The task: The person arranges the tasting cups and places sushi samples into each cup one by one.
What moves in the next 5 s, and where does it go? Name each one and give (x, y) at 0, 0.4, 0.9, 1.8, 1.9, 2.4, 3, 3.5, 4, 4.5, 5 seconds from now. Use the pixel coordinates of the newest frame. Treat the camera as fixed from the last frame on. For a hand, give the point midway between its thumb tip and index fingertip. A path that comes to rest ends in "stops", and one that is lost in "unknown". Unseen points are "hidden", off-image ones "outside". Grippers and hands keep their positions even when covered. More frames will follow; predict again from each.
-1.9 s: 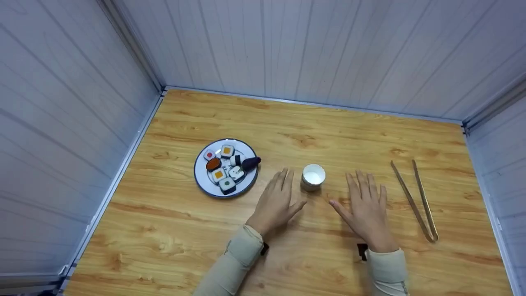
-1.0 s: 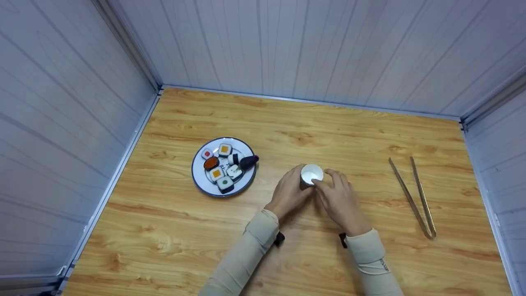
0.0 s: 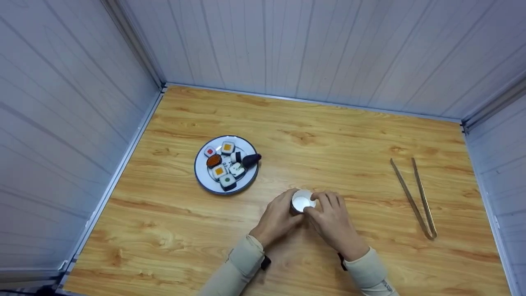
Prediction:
white paper tasting cup: (303, 201) (302, 201) (308, 188) (288, 135) stops
white paper tasting cup: hidden hidden (301, 205) (303, 203) (303, 203) (303, 202) (302, 201) (302, 201) (314, 176) (312, 141) (309, 137)
right hand: (304, 211) (303, 212) (308, 197) (287, 141) (287, 141) (299, 172) (302, 214) (302, 214) (314, 189) (311, 149) (307, 144)

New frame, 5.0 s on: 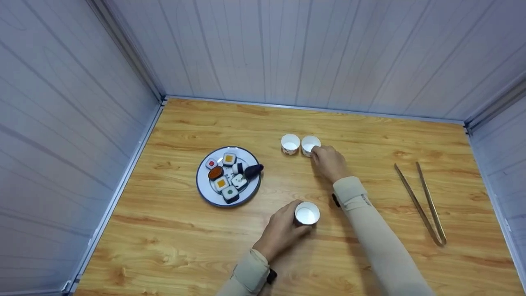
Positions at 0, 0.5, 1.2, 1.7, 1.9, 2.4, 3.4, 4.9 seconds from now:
white paper tasting cup: (307, 214) (307, 214) (306, 214) (306, 214) (306, 214) (307, 213) (334, 144) (329, 146)
right hand: (309, 153) (315, 152) (316, 205) (307, 222) (306, 224) (307, 224) (329, 152) (319, 193)

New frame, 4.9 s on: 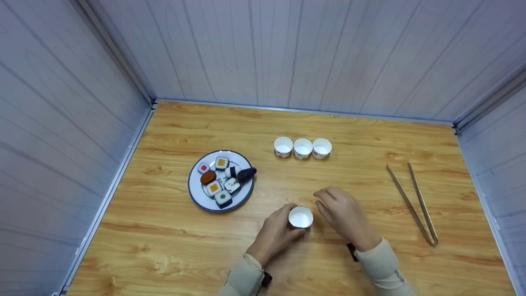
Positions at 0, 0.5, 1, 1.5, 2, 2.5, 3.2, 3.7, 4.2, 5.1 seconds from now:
green-sided paper tasting cup: (300, 218) (299, 218) (300, 217) (300, 216) (305, 212) (344, 160) (341, 149) stops
right hand: (313, 197) (301, 222) (301, 228) (300, 228) (305, 221) (339, 170) (337, 156) (335, 161) (315, 201) (299, 228)

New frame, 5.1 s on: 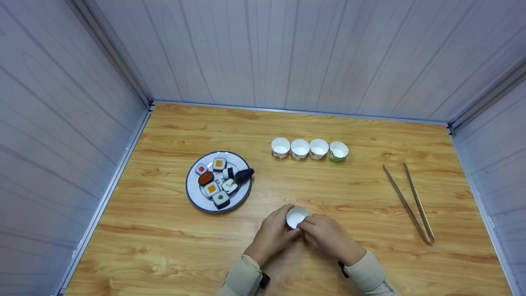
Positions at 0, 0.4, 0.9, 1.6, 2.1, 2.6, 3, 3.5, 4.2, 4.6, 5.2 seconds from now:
green-sided paper tasting cup: (297, 217) (297, 217) (297, 217) (302, 207) (297, 173) (281, 164) stops
right hand: (297, 228) (297, 228) (298, 228) (303, 217) (294, 184) (279, 173) (279, 171) (281, 171) (301, 202) (301, 226) (298, 230)

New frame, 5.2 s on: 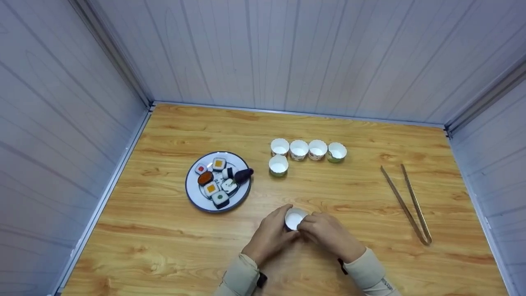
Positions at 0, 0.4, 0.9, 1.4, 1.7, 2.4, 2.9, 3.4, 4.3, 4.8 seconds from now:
green-sided paper tasting cup: (296, 219) (296, 219) (297, 217) (307, 184) (303, 171) (299, 167) stops
right hand: (296, 229) (296, 230) (297, 230) (306, 194) (301, 181) (296, 174) (300, 183) (300, 210) (295, 230) (296, 230)

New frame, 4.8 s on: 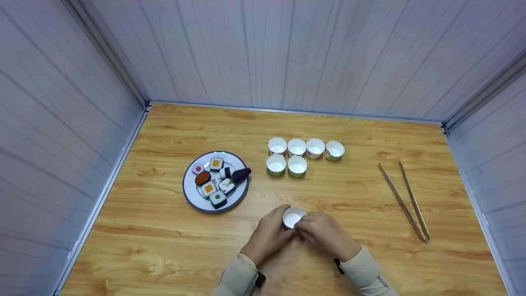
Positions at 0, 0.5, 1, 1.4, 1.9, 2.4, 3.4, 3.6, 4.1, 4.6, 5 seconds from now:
white paper tasting cup: (293, 218) (295, 217) (307, 200) (324, 171) (318, 166) stops
white paper tasting cup: hidden hidden (294, 219) (294, 219) (295, 219) (295, 219) (293, 219) (293, 219) (293, 218) (310, 205) (336, 178)
left hand: (290, 215) (291, 215) (290, 216) (290, 216) (291, 216) (291, 216) (290, 216) (290, 216) (289, 215) (282, 210) (275, 210)
right hand: (294, 229) (295, 229) (306, 210) (319, 182) (313, 175) (314, 172) (298, 223) (295, 227) (295, 228) (309, 215) (332, 190)

